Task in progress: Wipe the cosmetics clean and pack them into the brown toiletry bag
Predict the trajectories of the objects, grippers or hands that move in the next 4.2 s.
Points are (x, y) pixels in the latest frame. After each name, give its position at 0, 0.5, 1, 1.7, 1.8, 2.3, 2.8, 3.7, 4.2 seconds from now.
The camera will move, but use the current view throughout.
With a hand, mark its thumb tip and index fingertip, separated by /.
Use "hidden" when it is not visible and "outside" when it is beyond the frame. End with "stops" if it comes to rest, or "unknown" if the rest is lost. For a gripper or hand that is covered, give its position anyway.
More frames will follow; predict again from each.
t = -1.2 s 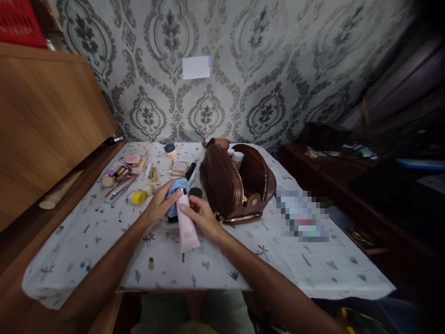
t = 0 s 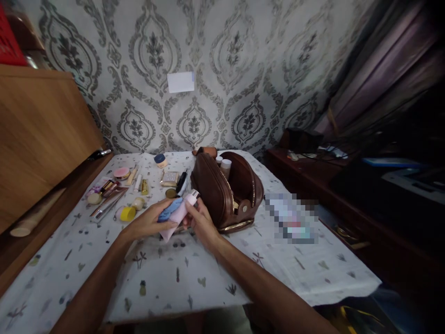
pink cosmetic tube: (178, 216) (178, 233) (185, 234) (183, 233) (182, 235) (180, 236) (184, 242) (178, 247) (180, 249)
blue cleaning cloth: (170, 210) (163, 214) (161, 217) (161, 218) (160, 219) (158, 219) (161, 220) (156, 223) (158, 227)
left hand: (177, 222)/(181, 202) (168, 199)/(174, 191) (168, 201)/(171, 208) (170, 202)/(169, 210) (170, 202)/(169, 210) (168, 202)/(168, 208) (171, 204)/(170, 211) (168, 199)/(166, 212) (172, 202)/(169, 217)
right hand: (186, 202)/(187, 201) (175, 219)/(169, 219) (175, 208)/(163, 228) (172, 212)/(170, 226) (174, 209)/(169, 228) (173, 208)/(164, 230) (173, 219)/(173, 223) (169, 223)/(167, 224) (171, 232)/(167, 228)

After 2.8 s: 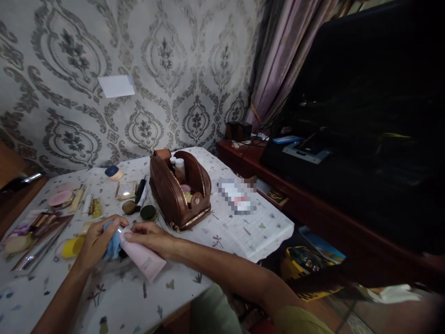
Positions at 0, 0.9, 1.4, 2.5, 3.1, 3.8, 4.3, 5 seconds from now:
pink cosmetic tube: (141, 254) (135, 261) (135, 263) (134, 241) (129, 238) (188, 192) (199, 185) (199, 175)
blue cleaning cloth: (112, 240) (105, 246) (108, 249) (120, 240) (119, 250) (165, 204) (170, 207) (169, 210)
left hand: (122, 219)/(124, 227) (115, 214)/(119, 229) (121, 217)/(123, 233) (110, 215)/(126, 214) (129, 214)/(136, 219) (173, 194)/(178, 189) (175, 199)/(179, 197) (173, 201)/(178, 199)
right hand: (123, 235)/(129, 238) (118, 241)/(121, 242) (118, 251)/(120, 247) (122, 234)/(126, 224) (128, 229)/(130, 200) (199, 180)/(200, 163) (212, 171)/(214, 158) (203, 166)/(210, 158)

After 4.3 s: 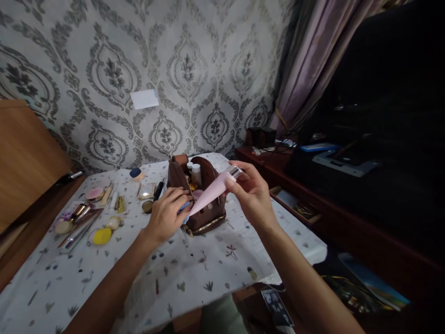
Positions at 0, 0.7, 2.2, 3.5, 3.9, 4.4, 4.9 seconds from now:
pink cosmetic tube: (213, 191) (214, 181) (205, 180) stops
right hand: (226, 178)/(229, 165) (218, 173)/(226, 165) (209, 176)/(209, 164) (204, 169)/(201, 167) (208, 174)/(205, 167) (205, 174)/(202, 169) (204, 175)/(200, 168)

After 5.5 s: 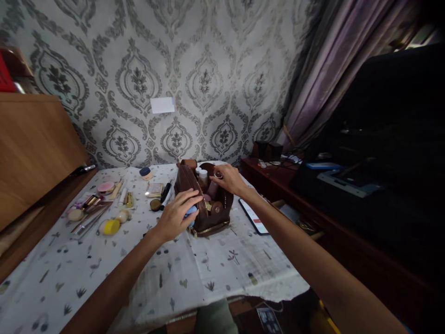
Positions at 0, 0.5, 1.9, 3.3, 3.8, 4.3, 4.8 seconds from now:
blue cleaning cloth: (191, 213) (190, 214) (190, 213) (78, 214) (95, 212) (143, 221) (144, 219)
shiny rose-gold tube: (90, 219) (90, 219) (90, 219) (94, 211) (108, 197) (156, 203) (154, 224)
left hand: (197, 209)/(205, 199) (197, 209)/(204, 199) (197, 209)/(205, 198) (93, 219)/(87, 217) (102, 205)/(97, 210) (149, 212)/(145, 215) (147, 213)/(141, 209)
right hand: (211, 177)/(215, 177) (210, 178)/(210, 174) (203, 176)/(200, 173) (135, 245)/(135, 249) (137, 250)/(140, 253) (149, 222)/(151, 206) (149, 221)/(145, 219)

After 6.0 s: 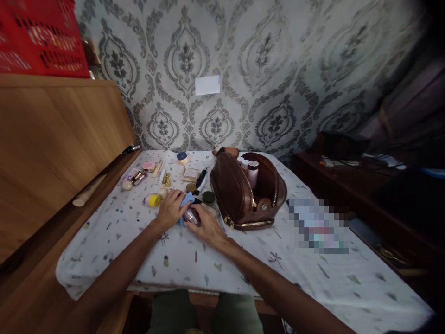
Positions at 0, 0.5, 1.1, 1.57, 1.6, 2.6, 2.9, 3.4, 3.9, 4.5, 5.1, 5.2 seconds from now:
blue cleaning cloth: (186, 204) (171, 204) (187, 209) (171, 215) (169, 217) (187, 214) (174, 209) (166, 212) (190, 207) (170, 214) (175, 211) (188, 205)
shiny rose-gold tube: (191, 215) (186, 213) (192, 216) (186, 212) (186, 211) (191, 211) (187, 207) (184, 202) (197, 204) (185, 202) (185, 206) (194, 205)
left hand: (189, 201)/(187, 199) (175, 193)/(172, 191) (191, 204)/(190, 207) (181, 197)/(180, 202) (180, 197)/(179, 201) (191, 200)/(188, 206) (179, 193)/(177, 199) (171, 190)/(169, 197) (191, 191)/(192, 195) (175, 191)/(173, 199) (178, 185)/(177, 193) (189, 189)/(189, 194)
right hand: (186, 223)/(187, 210) (190, 224)/(187, 208) (192, 223)/(189, 214) (191, 220)/(187, 207) (191, 219)/(188, 206) (190, 217)/(193, 208) (191, 215)/(194, 207) (194, 208)/(198, 199) stops

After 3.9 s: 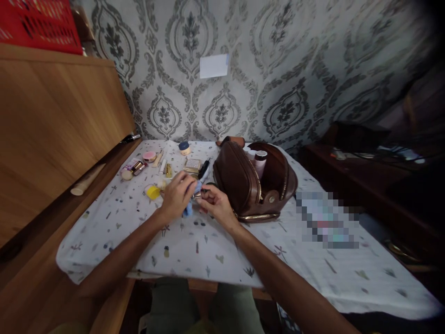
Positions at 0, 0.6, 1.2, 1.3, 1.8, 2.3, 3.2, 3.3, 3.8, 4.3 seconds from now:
blue cleaning cloth: (192, 198) (170, 205) (175, 202) (190, 196) (166, 219) (166, 217) (165, 223) (164, 225) (179, 229) (182, 213)
shiny rose-gold tube: (199, 195) (186, 193) (187, 197) (196, 196) (185, 200) (184, 199) (183, 204) (183, 203) (196, 197) (205, 217)
left hand: (193, 181)/(194, 185) (176, 182)/(174, 190) (179, 175)/(178, 183) (191, 179)/(191, 184) (176, 191)/(173, 203) (175, 187)/(170, 198) (178, 192)/(175, 204) (175, 192)/(172, 204) (186, 192)/(180, 207) (188, 184)/(194, 191)
right hand: (197, 199)/(200, 189) (197, 198)/(198, 189) (197, 198)/(198, 188) (197, 199)/(199, 190) (196, 202)/(198, 193) (196, 200)/(198, 196) (192, 205)/(193, 193) (193, 204)/(194, 190) (193, 202)/(192, 197) (195, 198)/(188, 218)

